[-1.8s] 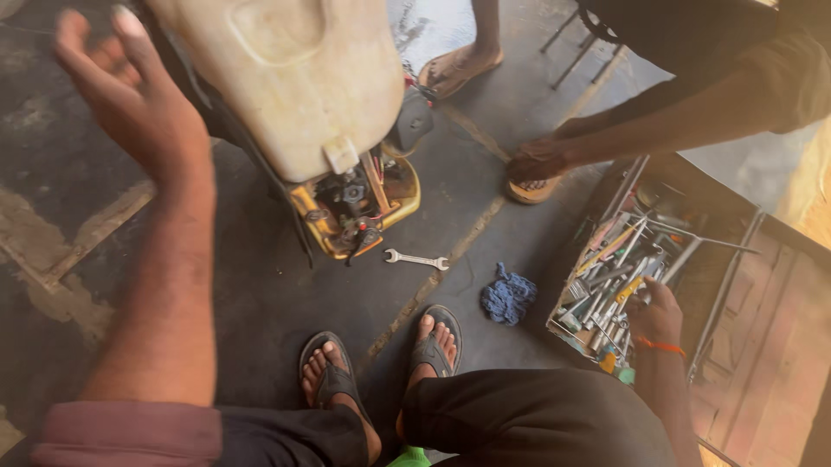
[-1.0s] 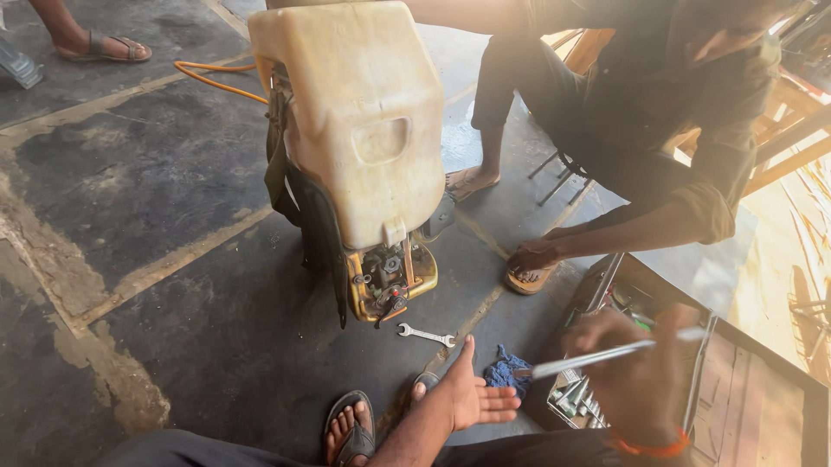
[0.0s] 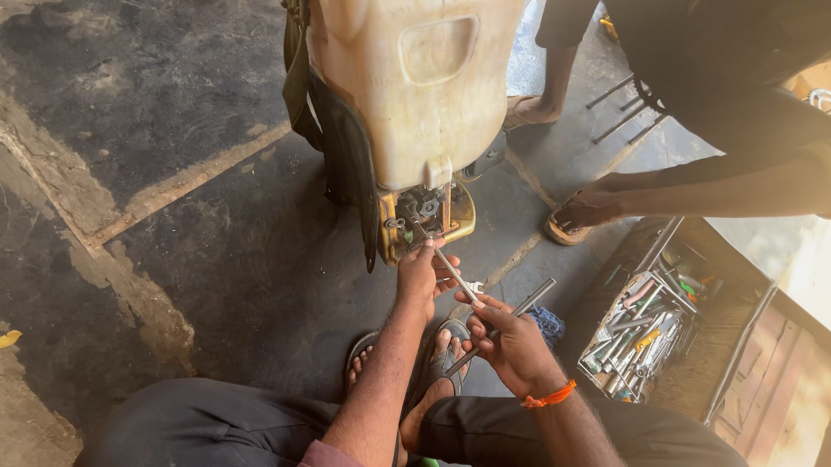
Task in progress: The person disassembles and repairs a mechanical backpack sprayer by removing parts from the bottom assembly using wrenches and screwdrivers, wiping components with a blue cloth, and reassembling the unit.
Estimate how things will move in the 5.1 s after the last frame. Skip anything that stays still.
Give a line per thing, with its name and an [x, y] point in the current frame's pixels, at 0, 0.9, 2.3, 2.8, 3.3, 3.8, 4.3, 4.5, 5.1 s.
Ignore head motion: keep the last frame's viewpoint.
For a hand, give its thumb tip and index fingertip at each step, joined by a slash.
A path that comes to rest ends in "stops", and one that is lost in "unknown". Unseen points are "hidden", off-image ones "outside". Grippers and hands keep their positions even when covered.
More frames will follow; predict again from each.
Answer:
T-handle socket wrench: [467, 289] [469, 275] [458, 294] [454, 286] [451, 288] [449, 291] [441, 289] [447, 286] [449, 283]
left hand: [428, 244]/[446, 243] [457, 253]/[468, 262] [445, 259]/[460, 266] [443, 260]/[459, 267] [445, 258]/[461, 269] [439, 260]/[456, 271] [434, 258]/[452, 270] [439, 258]/[457, 270] [439, 251]/[459, 263]
right hand: [481, 305]/[458, 299] [480, 292]/[468, 293] [482, 336]/[500, 287] [469, 348]/[459, 329] [478, 390]/[474, 356] [469, 391]/[482, 346] [488, 362]/[496, 323] [457, 371]/[460, 327] [468, 371]/[462, 324]

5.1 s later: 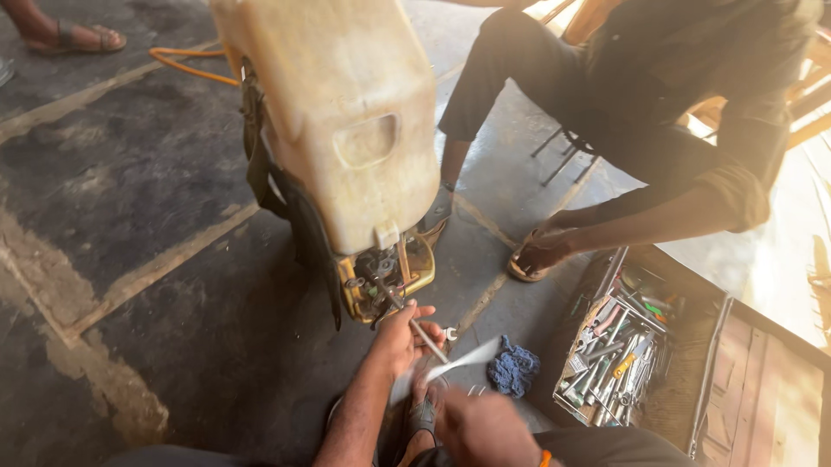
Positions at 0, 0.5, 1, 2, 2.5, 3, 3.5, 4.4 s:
T-handle socket wrench: [421, 332] [420, 331] [422, 330] [454, 341] [442, 333] [435, 327] [430, 321] [438, 319]
left hand: [411, 301]/[431, 311] [410, 303]/[432, 312] [411, 303]/[434, 311] [443, 312]/[460, 321] [425, 303]/[445, 311] [421, 299]/[439, 307] [432, 306]/[446, 311] [432, 300]/[451, 308]
right hand: [445, 417]/[433, 371] [468, 401]/[475, 350] [488, 368]/[521, 318] [452, 389]/[464, 355] [459, 350]/[444, 350] [455, 344]/[434, 349] [448, 360]/[456, 334] [474, 400]/[467, 380]

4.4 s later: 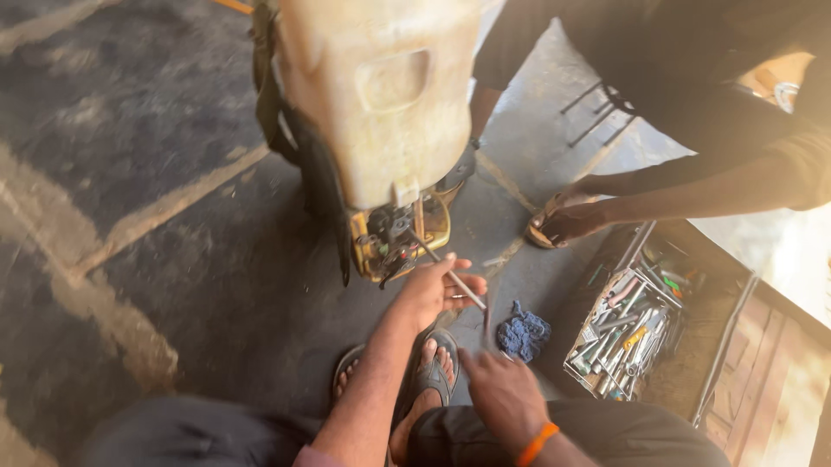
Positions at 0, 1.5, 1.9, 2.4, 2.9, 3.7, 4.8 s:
T-handle socket wrench: [454, 278] [441, 291] [441, 294] [445, 285] [444, 291] [444, 291] [494, 322]
left hand: [450, 257]/[468, 267] [445, 272]/[458, 280] [441, 273]/[457, 282] [446, 269]/[462, 279] [446, 272]/[462, 284] [445, 267]/[463, 282] [520, 345]/[528, 354]
right hand: [483, 360]/[478, 340] [452, 389]/[473, 339] [450, 395]/[476, 335] [455, 383]/[475, 329] [480, 362]/[496, 345] [533, 335]/[525, 319] [577, 303]/[577, 283]

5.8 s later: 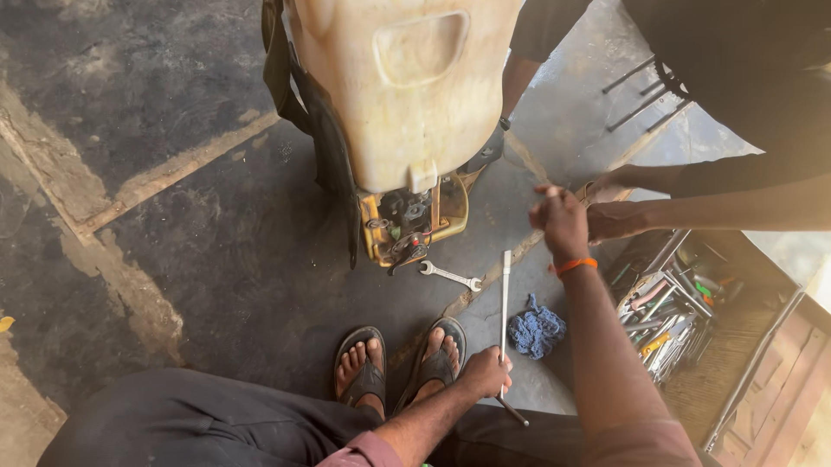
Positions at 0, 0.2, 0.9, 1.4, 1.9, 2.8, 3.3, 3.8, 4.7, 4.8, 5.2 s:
T-handle socket wrench: [504, 327] [490, 325] [478, 362] stops
long dark bolt: hidden hidden hidden hidden hidden [376, 293] [362, 289] [349, 289] [323, 289] [303, 290] [256, 323]
left hand: [510, 364]/[509, 367] [507, 363]/[506, 368] [469, 328]/[475, 332] [460, 316]/[463, 317] [401, 291]/[429, 293] [378, 290]/[386, 302] [376, 290]/[383, 303] [376, 290]/[387, 303] [345, 284]/[360, 293] [322, 282]/[333, 292] [272, 312]/[263, 320]
right hand: [539, 198]/[526, 199] [470, 227]/[475, 227] [394, 211]/[417, 220] [405, 230]/[421, 227] [436, 290]/[435, 296] [429, 206]/[440, 192] [421, 200]/[433, 185] [410, 205]/[417, 193] [412, 217]/[437, 192] [445, 211]/[468, 187] [737, 250]/[609, 182]

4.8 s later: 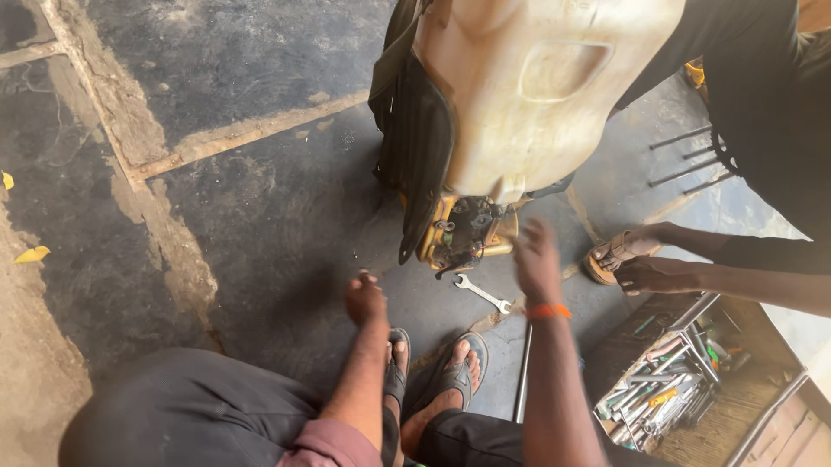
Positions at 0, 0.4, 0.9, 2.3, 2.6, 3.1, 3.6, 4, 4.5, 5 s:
pump valve assembly with pipe: [482, 222] [482, 222] [482, 222] [472, 225] [468, 226] [482, 237] [494, 242] [497, 255] [501, 251] [507, 273]
long dark bolt: [364, 274] [306, 291] hidden [270, 296] stops
left hand: [364, 269]/[371, 281] [312, 287]/[302, 293] [334, 270]/[311, 276] [448, 213]/[411, 176] [448, 219]/[410, 180] [446, 214]/[411, 176] [448, 214]/[416, 172] [444, 211]/[410, 171] [475, 260]/[479, 245] [493, 306]/[488, 286]
right hand: [518, 230]/[540, 211] outside/[738, 242] [537, 257]/[515, 253] [461, 223]/[465, 216] [477, 220]/[470, 215] [492, 233]/[479, 252] [509, 227]/[497, 251] [519, 239]/[508, 260] [539, 225]/[522, 240] [509, 247]/[517, 249]

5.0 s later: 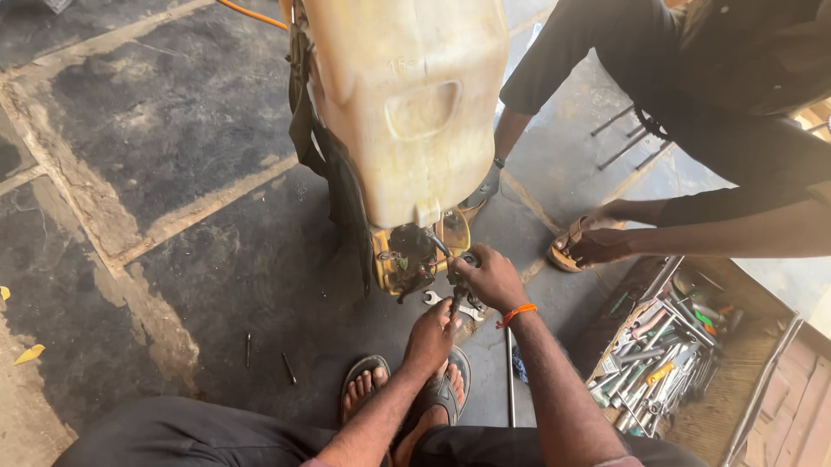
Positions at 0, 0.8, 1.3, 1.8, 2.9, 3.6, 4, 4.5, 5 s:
T-handle socket wrench: [510, 376] [510, 376] [510, 376] [510, 366] [558, 398] [465, 296] [465, 292] [486, 283] [498, 280]
pump valve assembly with pipe: [461, 283] [448, 288] [435, 302] [432, 299] [430, 305] [437, 302] [438, 306] [441, 302] [435, 295]
left hand: [457, 317]/[451, 299] [451, 309]/[447, 319] [414, 275]/[445, 295] [419, 279]/[442, 287] [421, 283]/[437, 289] [425, 279]/[450, 290] [425, 279]/[451, 294] [429, 282]/[448, 291] [422, 278]/[439, 288]
right hand: [452, 259]/[465, 259] [454, 268]/[450, 286] [451, 276]/[432, 290] [504, 365]/[513, 365] [545, 379]/[534, 354] [555, 240]/[535, 289] [538, 234]/[529, 277] [557, 230]/[541, 218] [585, 246]/[575, 248]

